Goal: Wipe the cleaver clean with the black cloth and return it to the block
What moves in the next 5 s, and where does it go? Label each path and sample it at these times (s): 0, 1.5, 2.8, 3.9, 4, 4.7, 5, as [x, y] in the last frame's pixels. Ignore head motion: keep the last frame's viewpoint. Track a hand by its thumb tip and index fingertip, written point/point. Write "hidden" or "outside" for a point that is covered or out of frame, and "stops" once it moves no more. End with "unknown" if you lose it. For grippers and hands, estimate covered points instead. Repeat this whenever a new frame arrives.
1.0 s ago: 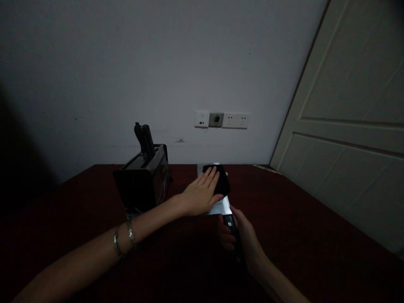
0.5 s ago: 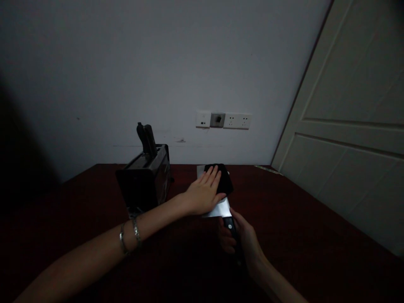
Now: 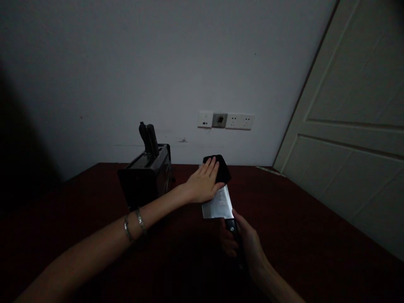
black cloth: [218, 169] [220, 184] [222, 176] [225, 187] [219, 173] [222, 183] [217, 171]
left hand: [223, 185]/[218, 164] [221, 201]/[221, 177] [225, 192]/[223, 171] [227, 204]/[226, 180] [222, 188]/[219, 167] [224, 200]/[222, 177] [223, 187]/[218, 168]

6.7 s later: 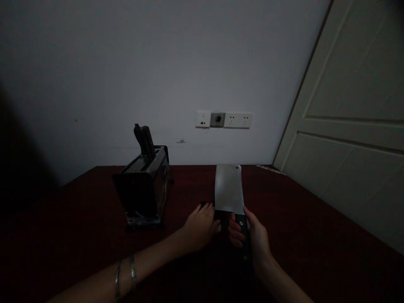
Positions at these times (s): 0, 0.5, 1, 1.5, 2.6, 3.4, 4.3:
steel cleaver with black handle: [231, 201] [227, 202] [221, 203] [216, 199] [214, 195] [210, 193] [202, 190]
black cloth: [213, 215] [212, 219] [212, 222] [212, 230] [214, 237] [214, 237] [213, 230]
left hand: [220, 221]/[218, 210] [221, 238]/[217, 214] [221, 241]/[217, 216] [211, 228]/[214, 224] [210, 204]/[219, 216] [206, 193]/[212, 216] [195, 192]/[196, 207]
right hand: [239, 206]/[234, 219] [235, 208]/[230, 222] [228, 208]/[225, 220] [223, 203]/[218, 215] [212, 198]/[212, 210] [210, 204]/[211, 214] [211, 248]/[204, 223]

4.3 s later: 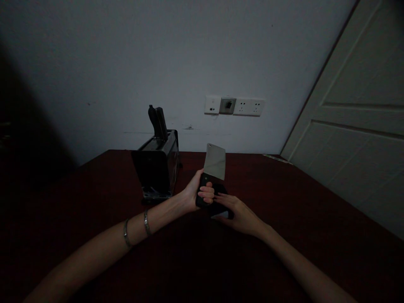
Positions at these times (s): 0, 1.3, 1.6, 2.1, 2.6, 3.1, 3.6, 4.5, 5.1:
steel cleaver with black handle: [212, 170] [205, 183] [207, 185] [207, 188] [204, 186] [205, 189] [209, 188] [205, 186] [210, 190]
black cloth: [221, 205] [236, 145] [213, 157] [212, 162] [202, 182] [209, 174] [218, 159] [218, 171] [221, 154]
left hand: [205, 172]/[206, 184] [197, 187]/[195, 204] [197, 189]/[197, 206] [196, 192]/[195, 211] [194, 190]/[195, 205] [195, 193]/[198, 211] [196, 192]/[197, 212] [194, 190]/[195, 212] [197, 194]/[197, 219]
right hand: [219, 219]/[213, 199] [242, 141]/[239, 144] [217, 161]/[213, 154] [209, 176]/[206, 161] [207, 191]/[197, 182] [213, 185]/[203, 175] [222, 167]/[215, 161] [224, 183]/[214, 171] [225, 163]/[217, 155]

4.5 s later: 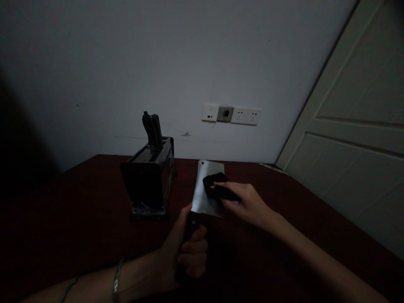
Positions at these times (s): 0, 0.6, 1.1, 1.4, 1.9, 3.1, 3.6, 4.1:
steel cleaver with black handle: [203, 205] [209, 210] [209, 208] [210, 210] [209, 208] [203, 197] [210, 209] [207, 206]
black cloth: [218, 187] [221, 168] [212, 174] [212, 171] [218, 164] [215, 213] [224, 168] [222, 170]
left hand: [191, 208]/[192, 239] [193, 213]/[194, 250] [192, 212]/[195, 248] [192, 213]/[195, 250] [192, 211]/[194, 247] [191, 205]/[192, 240] [193, 212]/[194, 249] [193, 208]/[192, 245]
right hand: [224, 201]/[213, 188] [225, 178]/[217, 169] [216, 185]/[208, 177] [214, 181]/[207, 169] [221, 175]/[214, 167] [223, 236]/[209, 214] [228, 178]/[221, 169] [227, 178]/[221, 173]

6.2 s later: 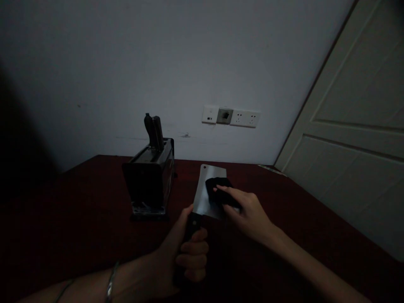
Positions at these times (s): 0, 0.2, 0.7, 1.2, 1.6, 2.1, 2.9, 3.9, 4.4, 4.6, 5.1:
steel cleaver with black handle: [205, 206] [205, 200] [209, 207] [209, 202] [208, 202] [209, 204] [210, 205] [210, 207] [212, 209] [213, 209] [211, 205]
black cloth: [220, 191] [217, 212] [221, 182] [219, 202] [218, 205] [219, 210] [214, 214] [218, 208] [221, 218] [218, 219] [218, 215]
left hand: [192, 209]/[191, 240] [191, 209]/[194, 239] [196, 211]/[197, 242] [198, 214]/[200, 241] [195, 211]/[200, 238] [197, 213]/[201, 242] [199, 214]/[199, 244] [198, 216]/[201, 245] [199, 217]/[203, 249] [200, 217]/[203, 249] [199, 213]/[201, 247]
right hand: [226, 203]/[216, 188] [228, 231]/[212, 210] [223, 187]/[218, 177] [222, 212]/[208, 205] [221, 218]/[204, 207] [219, 223]/[206, 217] [214, 225]/[200, 216] [218, 220]/[203, 206] [217, 231]/[207, 225] [215, 229]/[204, 223] [216, 224]/[206, 218]

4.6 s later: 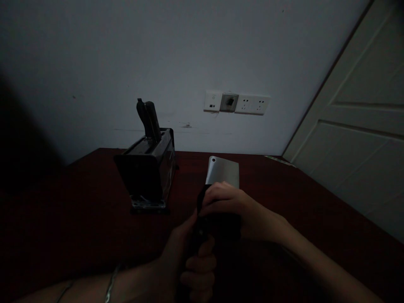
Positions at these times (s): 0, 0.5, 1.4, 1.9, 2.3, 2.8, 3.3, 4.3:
steel cleaver with black handle: [214, 205] [212, 201] [213, 204] [214, 202] [218, 207] [217, 184] [214, 177] [216, 179]
black cloth: [219, 216] [219, 213] [222, 220] [222, 220] [220, 221] [225, 191] [224, 186] [221, 186]
left hand: [199, 213]/[202, 251] [198, 209]/[199, 249] [221, 258]/[201, 256] [220, 262]/[204, 252] [225, 268]/[201, 260] [225, 216]/[209, 217] [221, 205]/[205, 207] [222, 208]/[206, 211]
right hand: [216, 228]/[202, 221] [216, 223]/[205, 216] [218, 228]/[206, 223] [217, 229]/[204, 221] [215, 230]/[202, 223] [225, 195]/[212, 193] [222, 189]/[213, 188] [218, 190]/[211, 187]

